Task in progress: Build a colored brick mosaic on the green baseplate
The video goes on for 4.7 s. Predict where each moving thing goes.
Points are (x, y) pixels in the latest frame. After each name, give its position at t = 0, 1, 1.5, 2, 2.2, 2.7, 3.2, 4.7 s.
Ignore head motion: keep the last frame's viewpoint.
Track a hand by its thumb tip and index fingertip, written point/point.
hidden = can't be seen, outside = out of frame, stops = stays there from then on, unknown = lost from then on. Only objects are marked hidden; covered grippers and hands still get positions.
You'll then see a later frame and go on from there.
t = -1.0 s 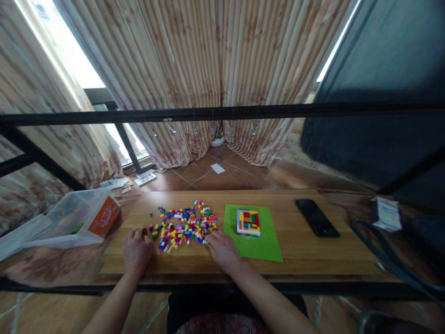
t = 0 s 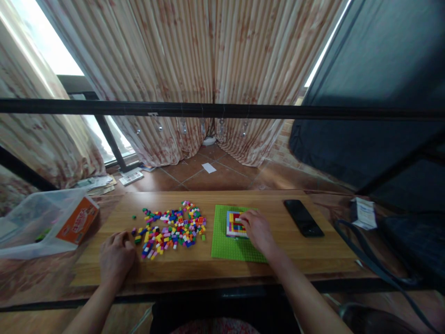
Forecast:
orange-red brick: (200, 220) (200, 220) (200, 220) (200, 220) (200, 220) (200, 220) (200, 220) (260, 224)
right hand: (242, 219)/(239, 222) (245, 225)/(237, 222) (245, 229)/(238, 222) (243, 232)/(238, 226) (227, 250)/(222, 248) (205, 242)/(204, 239) (203, 236)/(203, 231) (263, 225)/(261, 221)

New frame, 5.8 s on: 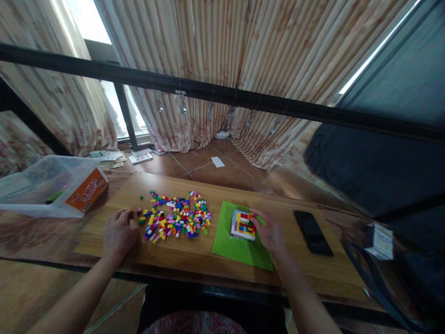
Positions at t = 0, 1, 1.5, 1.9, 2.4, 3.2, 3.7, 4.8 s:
right hand: (253, 216)/(249, 211) (252, 217)/(254, 212) (252, 217)/(253, 212) (254, 216)/(249, 212) (251, 219)/(249, 223) (250, 218)/(247, 220) (250, 218)/(246, 219) (245, 213)/(245, 214)

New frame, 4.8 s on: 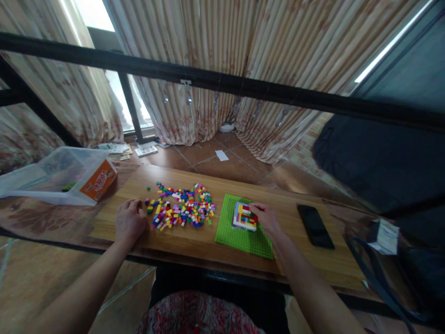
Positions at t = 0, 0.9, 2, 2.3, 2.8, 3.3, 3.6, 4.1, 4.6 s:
small blue brick: hidden hidden (185, 202) (200, 207) (247, 234) (266, 217) (264, 214) (255, 213) (254, 213)
right hand: (249, 205)/(248, 206) (207, 227)/(202, 226) (185, 202)/(184, 203) (200, 212)/(196, 205) (247, 236)/(245, 228) (266, 219)/(264, 215) (265, 218)/(262, 214) (256, 215)/(256, 213) (256, 214)/(254, 215)

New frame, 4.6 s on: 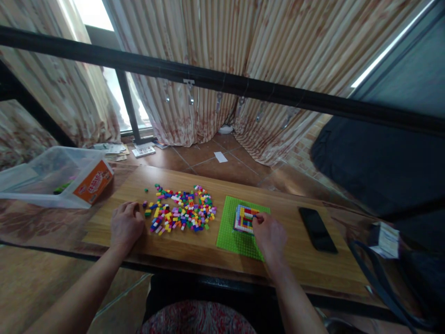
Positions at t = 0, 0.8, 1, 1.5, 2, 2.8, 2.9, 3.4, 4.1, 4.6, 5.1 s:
small blue brick: hidden hidden hidden hidden hidden hidden hidden (166, 197) (179, 199) (240, 228) (262, 220)
right hand: (258, 218)/(255, 219) (258, 220)/(260, 218) (257, 223)/(257, 218) (257, 223)/(255, 219) (258, 228)/(255, 219) (198, 231)/(193, 229) (196, 223)/(192, 222) (172, 198)/(169, 198) (180, 205)/(177, 204) (243, 229)/(238, 224) (265, 220)/(261, 218)

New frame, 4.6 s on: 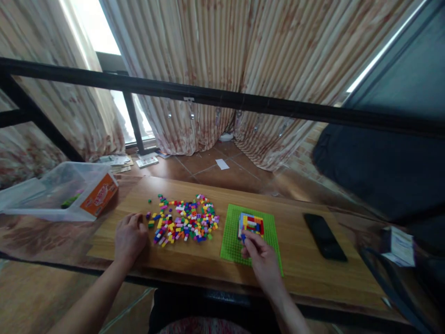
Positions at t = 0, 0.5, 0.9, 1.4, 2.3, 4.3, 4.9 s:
small blue brick: (243, 238) (266, 228) (262, 226) (259, 227) (259, 227) (260, 229) (259, 231)
right hand: (246, 239)/(241, 233) (268, 228)/(265, 226) (264, 224)/(260, 224) (261, 226)/(259, 225) (261, 226)/(260, 226) (260, 225)/(259, 225) (266, 222)/(266, 225)

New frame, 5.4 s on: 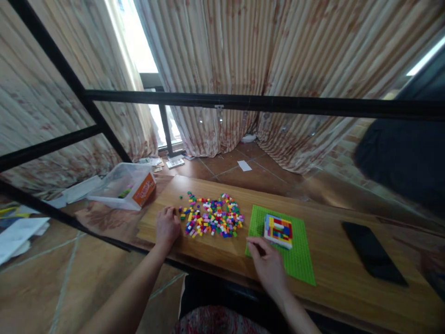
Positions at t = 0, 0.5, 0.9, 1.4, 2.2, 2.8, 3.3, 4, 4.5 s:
long blue brick: (189, 227) (189, 227) (189, 227) (189, 227) (188, 227) (266, 234) (276, 228) (273, 228) (272, 228)
right hand: (251, 243)/(246, 242) (201, 227)/(195, 225) (195, 227)/(191, 229) (191, 228)/(187, 231) (189, 225)/(189, 225) (268, 238)/(261, 231) (280, 228)/(274, 224) (275, 229)/(270, 227) (274, 231)/(270, 233)

